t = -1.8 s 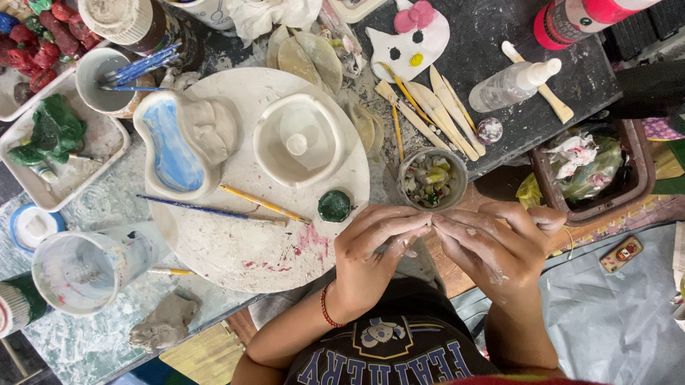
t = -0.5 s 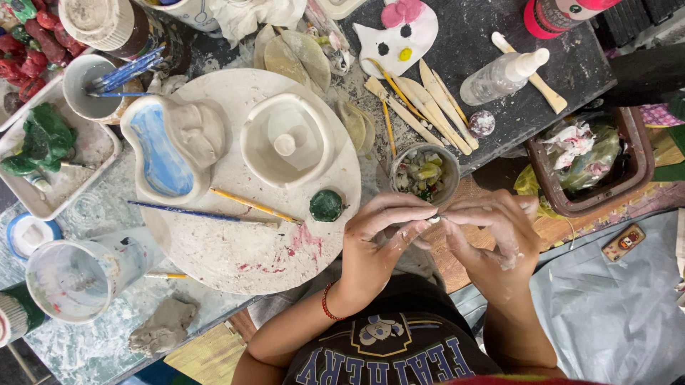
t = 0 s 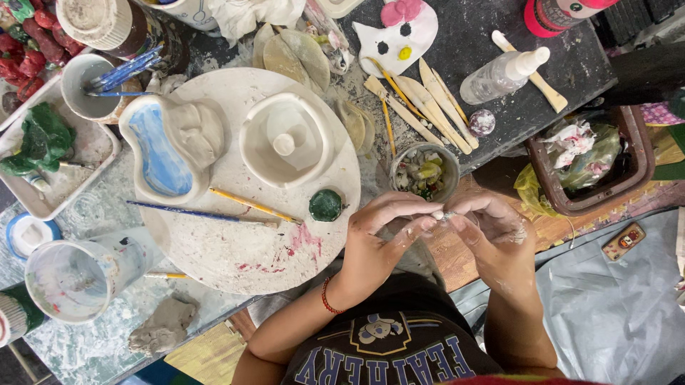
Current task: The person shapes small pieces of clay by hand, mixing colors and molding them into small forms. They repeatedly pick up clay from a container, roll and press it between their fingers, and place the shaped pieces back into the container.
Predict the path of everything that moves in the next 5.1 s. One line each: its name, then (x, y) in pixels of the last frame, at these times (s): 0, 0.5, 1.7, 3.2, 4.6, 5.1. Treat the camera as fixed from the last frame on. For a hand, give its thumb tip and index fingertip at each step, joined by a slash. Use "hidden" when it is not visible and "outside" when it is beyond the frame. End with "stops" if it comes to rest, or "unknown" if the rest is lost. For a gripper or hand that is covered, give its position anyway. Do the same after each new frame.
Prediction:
small white clay piece: (439, 215) (440, 223) (437, 217) (434, 233) (430, 219) (433, 220)
left hand: (427, 222)/(432, 208) (429, 229)/(436, 217) (427, 223)/(434, 210) (430, 250)/(429, 222) (423, 228)/(431, 215) (426, 229)/(431, 217)
right hand: (453, 220)/(454, 212) (462, 220)/(454, 215) (445, 225)/(452, 217) (434, 248)/(441, 232) (437, 229)/(450, 214) (439, 221)/(452, 214)

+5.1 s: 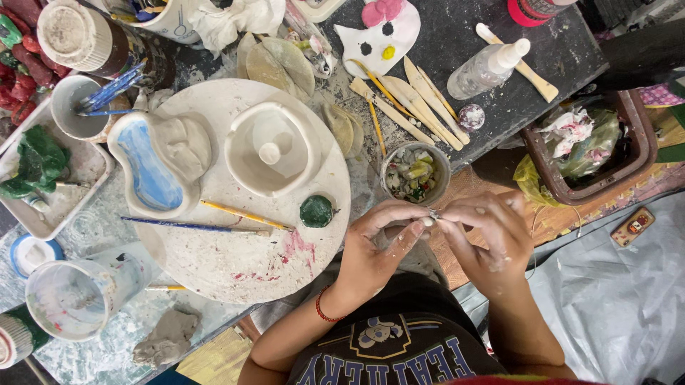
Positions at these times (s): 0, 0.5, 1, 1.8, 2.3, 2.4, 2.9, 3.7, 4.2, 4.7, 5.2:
green-painted clay disc: (316, 211) (316, 211) (316, 211) (319, 214) (321, 215) (337, 219) (382, 236) (398, 218) (403, 224) (491, 239) (518, 230)
small white clay piece: (429, 218) (452, 228) (509, 213) (387, 226) (316, 234) (320, 231) (309, 235) stops
blue-gray paint scrap: (435, 215) (477, 211) hidden hidden hidden hidden hidden hidden hidden hidden hidden
left hand: (422, 228)/(427, 215) (446, 241)/(452, 219) (498, 226)/(504, 208) (348, 242)/(331, 205) (320, 243)/(309, 211) (324, 240)/(317, 215) (382, 246)/(381, 224) (396, 233)/(390, 211) (399, 232)/(395, 213) (481, 246)/(484, 223) (507, 237)/(505, 233)
right hand: (436, 219)/(448, 212) (480, 220)/(486, 214) (613, 186)/(606, 181) (363, 229)/(359, 201) (341, 233)/(335, 199) (346, 230)/(343, 202) (400, 235)/(409, 227) (410, 222)/(423, 218) (421, 236)/(432, 235) (531, 215)/(545, 221) (550, 219)/(556, 208)

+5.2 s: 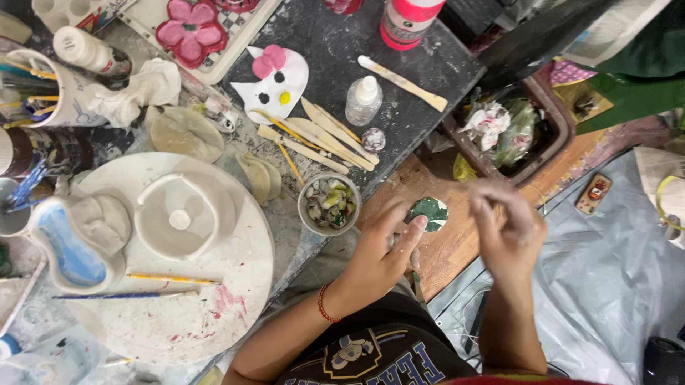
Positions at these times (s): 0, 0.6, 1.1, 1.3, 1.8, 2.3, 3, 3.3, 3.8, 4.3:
green-painted clay disc: (428, 215) (401, 220) (400, 223) (402, 223) (403, 228) (403, 230) (388, 214) (388, 212) (382, 213) (385, 222)
left hand: (425, 223)/(430, 219) (391, 231)/(395, 213) (394, 236)/(396, 217) (395, 237)/(396, 217) (398, 242)/(396, 222) (400, 246)/(395, 226) (381, 229)/(386, 194) (384, 232)/(380, 192) (377, 234)/(377, 188) (382, 241)/(386, 198)
right hand: (470, 196)/(471, 185) (415, 227)/(413, 204) (414, 229)/(412, 209) (417, 228)/(410, 207) (417, 231)/(416, 213) (411, 229)/(408, 214) (396, 223)/(406, 219) (405, 211)/(405, 218) (406, 235)/(411, 232) (396, 223)/(401, 214)

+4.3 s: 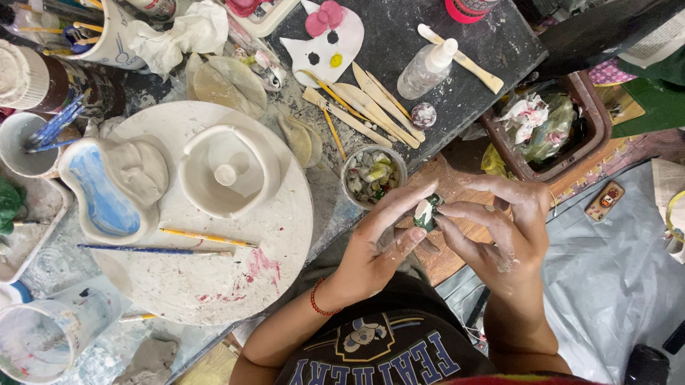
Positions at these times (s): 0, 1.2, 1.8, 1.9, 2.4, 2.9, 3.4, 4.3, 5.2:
green-painted clay disc: (427, 213) (428, 213) (422, 212) (421, 210) (430, 204) (438, 201) (442, 201) stops
left hand: (423, 232)/(433, 187) (412, 226)/(425, 192) (416, 226)/(423, 192) (415, 223)/(422, 190) (428, 219)/(430, 186) (436, 215)/(443, 184) (438, 214)/(446, 185) stops
right hand: (436, 215)/(448, 207) (461, 218)/(477, 212) (443, 212)/(445, 206) (442, 212)/(446, 202) (448, 207)/(453, 197) (458, 205)/(462, 190) (460, 195)/(472, 187) (464, 200)/(475, 192) (461, 204)/(471, 194)

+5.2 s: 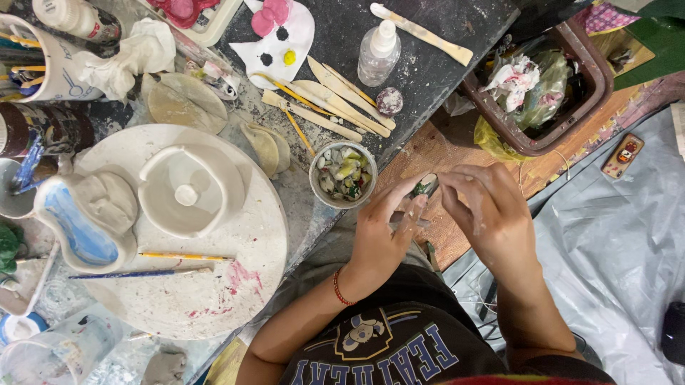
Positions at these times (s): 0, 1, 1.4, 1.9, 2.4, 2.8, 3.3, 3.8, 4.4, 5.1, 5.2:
green-painted clay disc: (424, 186) (475, 160) (467, 164) (458, 180) (446, 179) (439, 182) (440, 183) (441, 184) (454, 177) (461, 174) (459, 174)
left hand: (424, 202)/(426, 176) (471, 164)/(471, 140) (462, 163)/(467, 144) (450, 182)/(459, 160) (444, 198)/(436, 159) (432, 195)/(429, 164) (435, 195)/(431, 165) (434, 193)/(425, 159) (446, 198)/(443, 157) (443, 178)/(448, 154) (443, 178)/(448, 156)
right hand: (443, 187)/(449, 176) (490, 157)/(483, 146) (478, 171)/(479, 156) (467, 184)/(473, 171) (455, 187)/(469, 169) (454, 183)/(471, 179) (458, 185)/(470, 177) (473, 167)/(484, 169) (522, 130)/(538, 119) (458, 192)/(465, 155) (455, 194)/(462, 157)

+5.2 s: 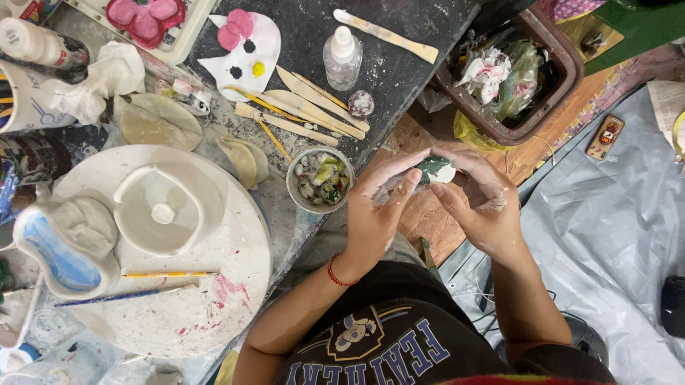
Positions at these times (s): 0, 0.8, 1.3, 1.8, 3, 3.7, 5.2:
green-painted clay disc: (436, 170) (440, 177) (442, 180) (444, 182) (441, 193) (433, 197) (411, 222)
left hand: (419, 176)/(423, 153) (421, 183)/(425, 162) (421, 188)/(427, 167) (422, 189)/(429, 167) (406, 197)/(396, 188) (407, 203)/(413, 183) (392, 238)/(384, 222)
right hand: (435, 190)/(438, 153) (436, 192)/(441, 160) (432, 196)/(444, 169) (435, 192)/(444, 168) (449, 199)/(448, 187) (431, 202)/(435, 181) (419, 223)/(415, 201)

